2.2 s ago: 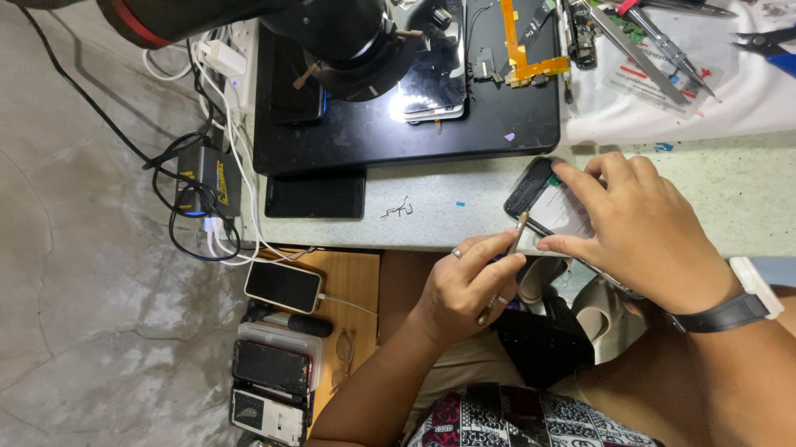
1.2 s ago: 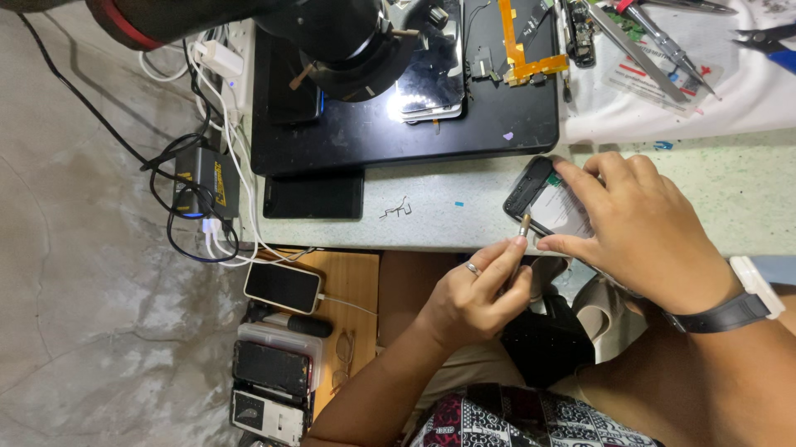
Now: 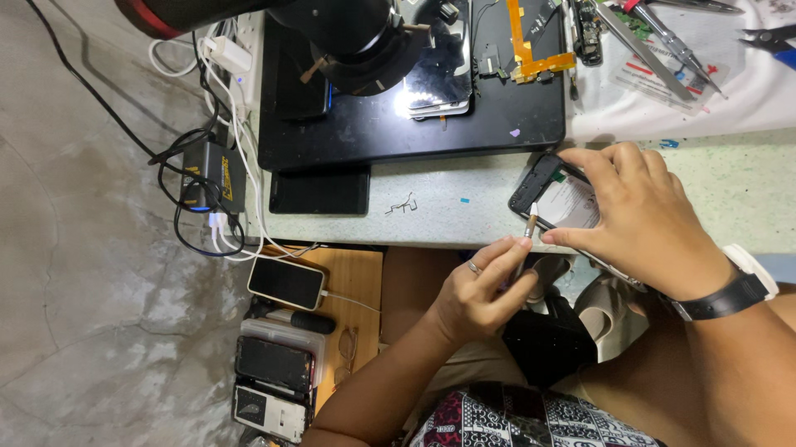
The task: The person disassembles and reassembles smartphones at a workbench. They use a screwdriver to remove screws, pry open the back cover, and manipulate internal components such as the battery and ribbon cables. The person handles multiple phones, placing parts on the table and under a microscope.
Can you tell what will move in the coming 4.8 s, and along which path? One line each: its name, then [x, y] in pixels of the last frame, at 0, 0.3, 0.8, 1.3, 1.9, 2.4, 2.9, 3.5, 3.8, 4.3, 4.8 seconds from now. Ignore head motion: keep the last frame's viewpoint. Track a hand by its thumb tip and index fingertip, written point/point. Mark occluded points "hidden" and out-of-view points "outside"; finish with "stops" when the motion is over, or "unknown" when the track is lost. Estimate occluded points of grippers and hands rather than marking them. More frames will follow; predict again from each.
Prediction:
opened black smartphone with white label: [576, 215] [583, 215] [614, 210] [615, 212] [615, 211] [619, 213] [616, 215] [610, 208] [611, 209] [597, 213] [592, 212]
thin knurled metal pry tool: [519, 263] [507, 275] [462, 209] [476, 200] [468, 194] [501, 169] [489, 169] stops
silver screwdriver with red cap: [672, 42] [672, 42] [672, 42] [672, 42] [672, 42] [672, 42] [672, 42] [691, 27] [714, 0] [454, 178] [477, 214]
left hand: [522, 277]/[529, 269] [514, 287]/[520, 272] [471, 216]/[441, 194] [480, 202]/[452, 181] [475, 197]/[453, 173] [476, 182]/[489, 160] [625, 113]/[632, 103] [670, 32]/[667, 22] [647, 31]/[664, 1] [431, 196]/[420, 178] [479, 220]/[441, 176]
right hand: [548, 241]/[566, 154] [555, 244]/[566, 160] [593, 254]/[565, 174] [591, 256]/[566, 174] [585, 255]/[562, 172] [587, 256]/[564, 173] [594, 252]/[569, 171] [592, 249]/[561, 166] [585, 249]/[557, 166] [567, 249]/[549, 166] [565, 250]/[546, 171]

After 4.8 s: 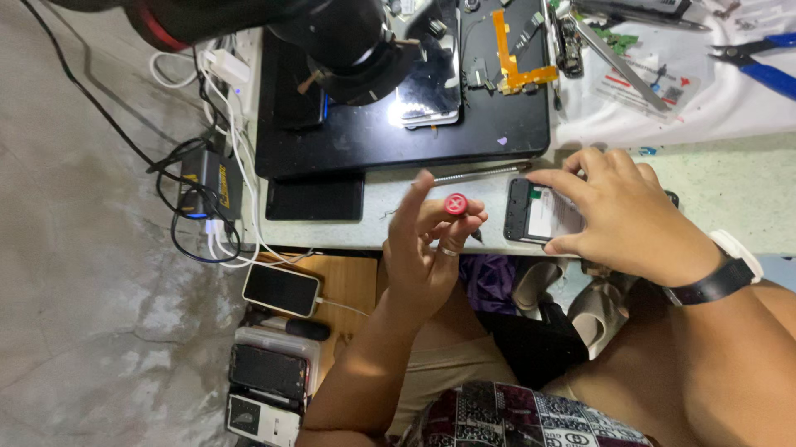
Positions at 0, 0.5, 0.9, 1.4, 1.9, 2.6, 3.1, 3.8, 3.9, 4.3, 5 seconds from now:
silver screwdriver with red cap: [464, 216] [502, 216] [503, 217] hidden hidden [478, 236] [475, 236] [462, 200] [456, 202] [437, 195] [471, 179]
left hand: [466, 222]/[429, 180] [506, 225]/[499, 206] [509, 226]/[502, 208] [503, 235]/[534, 219] [534, 228]/[524, 207] [502, 223]/[474, 208] [503, 227]/[473, 218] [467, 195]/[432, 161] [462, 195]/[419, 165] [446, 192]/[410, 158] [488, 189]/[495, 172]

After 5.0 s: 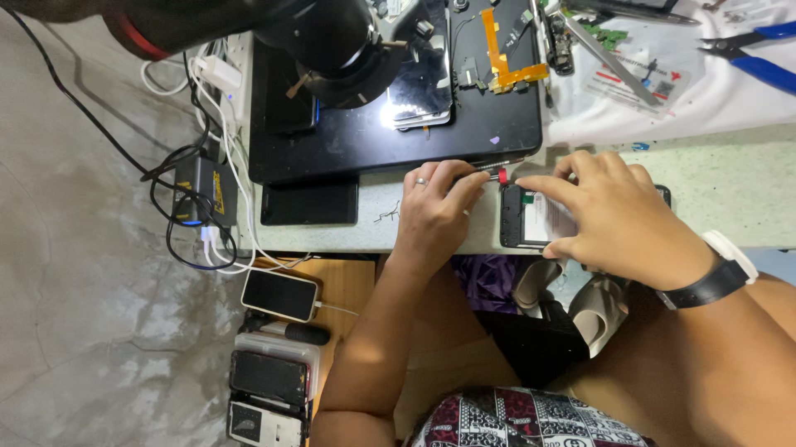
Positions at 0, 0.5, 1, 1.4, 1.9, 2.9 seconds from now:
flat steel tweezers: [609, 61] [574, 61] [539, 61] [511, 61] [434, 198] [432, 254]
left hand: [479, 191]/[485, 174] [620, 86]/[617, 73] [647, 32]/[661, 5] [483, 64]/[484, 41] [425, 199]/[435, 190] [456, 258]/[452, 254]

